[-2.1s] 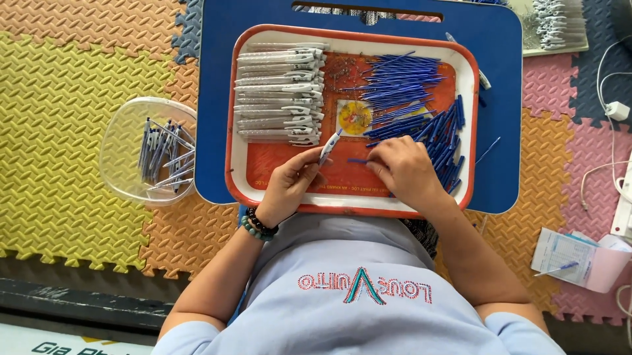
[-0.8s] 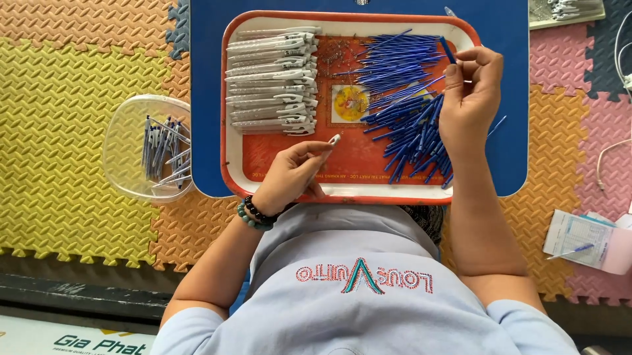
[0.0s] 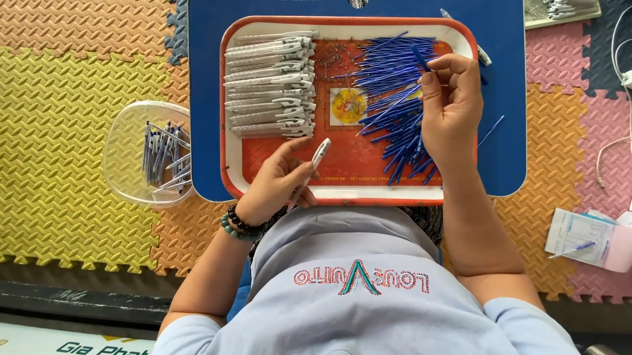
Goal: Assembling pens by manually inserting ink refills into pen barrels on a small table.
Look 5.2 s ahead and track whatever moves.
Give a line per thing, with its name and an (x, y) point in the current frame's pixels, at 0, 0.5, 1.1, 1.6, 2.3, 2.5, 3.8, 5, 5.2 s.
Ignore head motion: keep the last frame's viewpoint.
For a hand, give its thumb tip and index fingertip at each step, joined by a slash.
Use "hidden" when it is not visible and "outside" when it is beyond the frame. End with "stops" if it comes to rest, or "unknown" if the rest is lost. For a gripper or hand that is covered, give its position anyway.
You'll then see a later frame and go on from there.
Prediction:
white pen barrel: (320, 154) (334, 156) (331, 149) (336, 153) (336, 153) (336, 153) hidden hidden hidden
white pen barrel: hidden hidden hidden hidden hidden hidden hidden (289, 155) (324, 159)
blue pen plunger: (421, 59) (397, 64) (355, 130) (357, 140) hidden hidden hidden hidden hidden
thin blue ink refill: (391, 106) (373, 120) hidden hidden hidden hidden hidden hidden hidden
left hand: (312, 164)/(313, 141) (322, 173)/(331, 159) (319, 163)/(328, 148) (319, 165)/(328, 153) (319, 163)/(325, 155) (319, 164)/(327, 157) (227, 129)/(230, 123) (315, 156)/(310, 152) (337, 167)/(335, 159)
right hand: (427, 74)/(433, 68) (404, 82)/(414, 71) (373, 124)/(370, 123) (367, 133)/(367, 128) (356, 138)/(353, 140) (355, 140)/(353, 143) (339, 133)/(343, 129) (367, 139)/(371, 131) (352, 152)/(357, 143)

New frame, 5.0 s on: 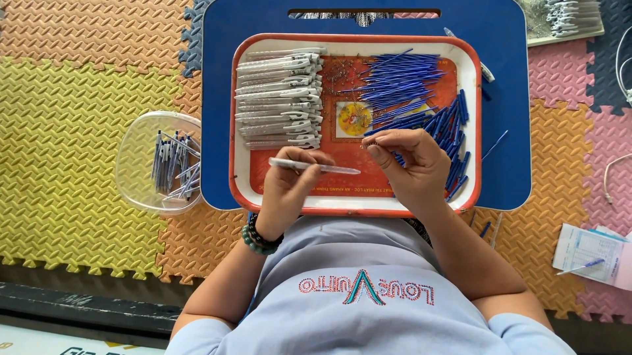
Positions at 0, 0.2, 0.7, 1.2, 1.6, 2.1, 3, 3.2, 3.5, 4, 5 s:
white pen barrel: (296, 165) (330, 169) (341, 174) (339, 157) (334, 156) (333, 156) (342, 158) (329, 155) (334, 153) (342, 160) (344, 163)
thin blue ink refill: hidden hidden hidden hidden (390, 113) (373, 141) (367, 140) hidden hidden hidden hidden
blue pen plunger: hidden hidden hidden hidden hidden hidden hidden hidden (381, 129) (362, 149) hidden
left hand: (321, 166)/(317, 162) (343, 177)/(341, 169) (340, 184)/(346, 163) (328, 169)/(336, 153) (325, 169)/(330, 152) (324, 168)/(332, 151) (331, 170)/(340, 156) (321, 168)/(329, 151) (325, 166)/(332, 151) (330, 171)/(338, 156) (330, 172)/(336, 164)
right hand: (372, 150)/(377, 142) (358, 163)/(363, 154) (348, 173)/(345, 167) (414, 107)/(418, 103) (414, 108)/(416, 105) (400, 129)/(401, 127) (378, 127)/(370, 121) (406, 130)/(409, 120) (385, 128)/(385, 124) (365, 147)/(361, 144) (362, 155)/(360, 152)

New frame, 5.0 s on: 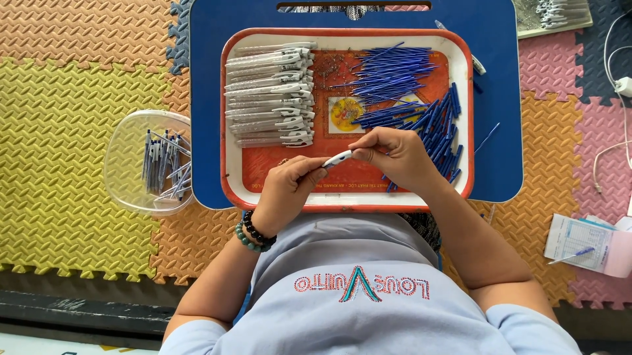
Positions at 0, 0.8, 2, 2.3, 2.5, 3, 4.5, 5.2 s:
white pen barrel: (337, 160) (278, 137) hidden hidden hidden hidden hidden hidden
white pen barrel: hidden hidden (310, 131) (332, 150) (333, 150) (322, 151) (322, 153) (335, 160)
left hand: (323, 168)/(329, 161) (270, 152)/(275, 147) (297, 141)/(303, 135) (317, 162)/(323, 152) (317, 162)/(323, 154) (313, 165)/(319, 155) (314, 164)/(319, 154) (322, 169)/(326, 161)
right hand: (355, 151)/(352, 148) (338, 168)/(337, 164) (356, 143)/(357, 133) (357, 137)/(360, 129) (355, 143)/(358, 135) (402, 102)/(400, 100) (446, 122)/(453, 112) (425, 134)/(423, 117)

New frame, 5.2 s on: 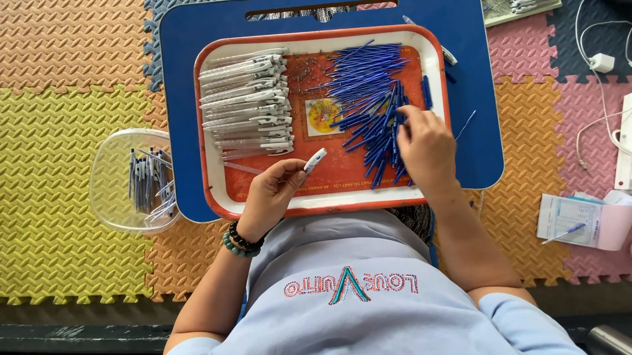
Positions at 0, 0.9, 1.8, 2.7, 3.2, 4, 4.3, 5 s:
white pen barrel: (314, 162) (318, 163) (318, 168) (316, 165) (278, 151) hidden hidden hidden
white pen barrel: (244, 169) (244, 169) (244, 169) (244, 169) (244, 169) (283, 176) (291, 161) (312, 158)
blue pen plunger: (400, 117) (343, 140) (336, 158) hidden hidden hidden hidden hidden
left hand: (302, 173)/(306, 164) (305, 174)/(308, 165) (301, 177)/(306, 172) (300, 177)/(304, 171) (260, 166)/(266, 158) (273, 176)/(277, 172) (286, 165)/(288, 157) (306, 170)/(308, 154)
right hand: (403, 128)/(398, 111) (344, 144)/(341, 116) (343, 154)/(336, 152) (334, 151)/(331, 159) (334, 140)/(324, 129) (317, 123)/(320, 118) (319, 126)/(316, 119) (313, 141)/(316, 131)

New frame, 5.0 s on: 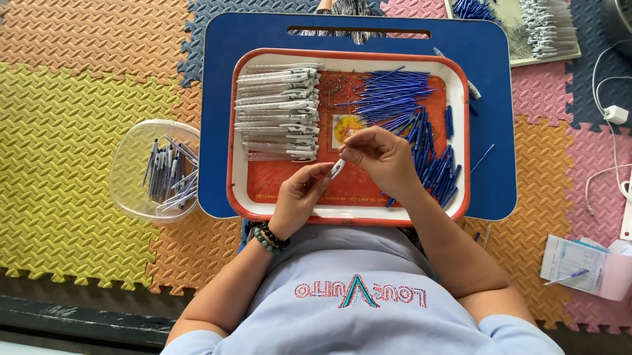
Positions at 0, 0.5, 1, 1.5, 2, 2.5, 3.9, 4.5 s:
right hand: (342, 152)/(346, 143) (339, 158)/(342, 151) (344, 163)/(342, 159) (403, 156)/(405, 150) (394, 158)/(398, 153) (413, 108)/(411, 99) (415, 140)/(413, 144) (388, 135)/(385, 124)

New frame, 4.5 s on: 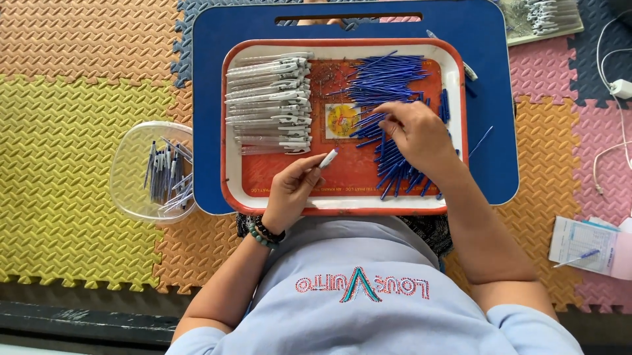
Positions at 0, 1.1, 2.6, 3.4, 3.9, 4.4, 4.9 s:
white pen barrel: (327, 160) (343, 169) (338, 165) (333, 164) (160, 131) hidden hidden
left hand: (318, 170)/(325, 155) (331, 176)/(339, 167) (320, 178)/(325, 170) (316, 178)/(319, 169) (157, 151)/(153, 144) (276, 146)/(280, 140) (284, 149)/(283, 145)
right hand: (381, 122)/(377, 110) (357, 163)/(348, 147) (357, 154)/(355, 157) (345, 143)/(355, 167) (347, 136)/(340, 133) (345, 151)/(341, 140) (353, 144)/(344, 131)

